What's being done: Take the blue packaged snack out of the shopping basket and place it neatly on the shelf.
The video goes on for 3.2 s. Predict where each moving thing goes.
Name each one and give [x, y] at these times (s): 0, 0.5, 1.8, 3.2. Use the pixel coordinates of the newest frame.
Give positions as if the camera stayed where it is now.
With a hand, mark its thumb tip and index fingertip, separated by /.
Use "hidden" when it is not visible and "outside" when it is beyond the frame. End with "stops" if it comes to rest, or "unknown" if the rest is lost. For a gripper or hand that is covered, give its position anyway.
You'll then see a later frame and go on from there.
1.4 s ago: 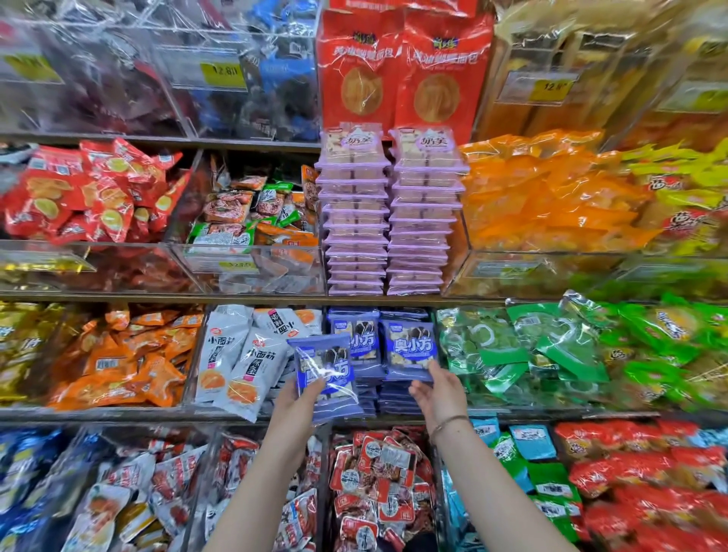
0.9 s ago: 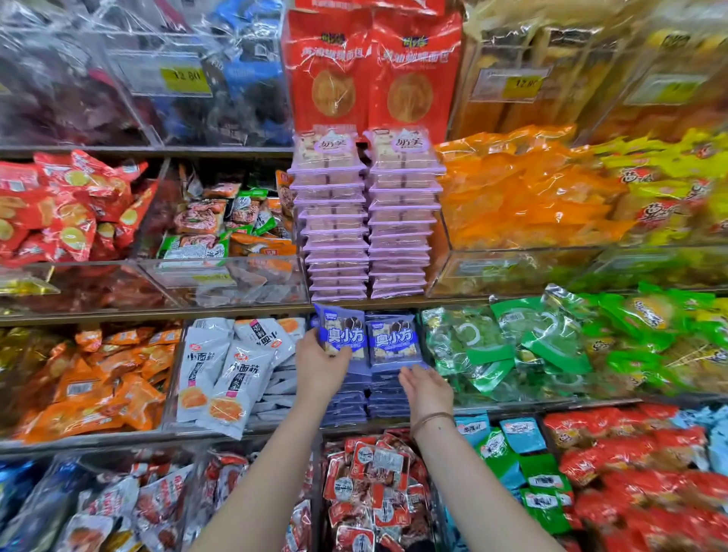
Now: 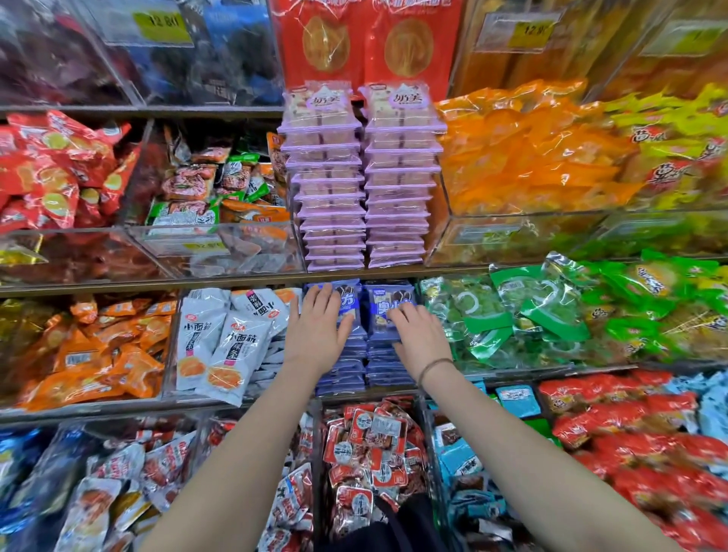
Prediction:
blue snack packet: [336, 310] [339, 339] [342, 317] [341, 308]
left hand: [347, 312]/[335, 292] [331, 375]/[313, 363] [341, 353]/[315, 315] [350, 353]/[340, 309]
right hand: [395, 340]/[387, 313] [370, 384]/[379, 354] [357, 353]/[348, 316] [383, 350]/[379, 303]

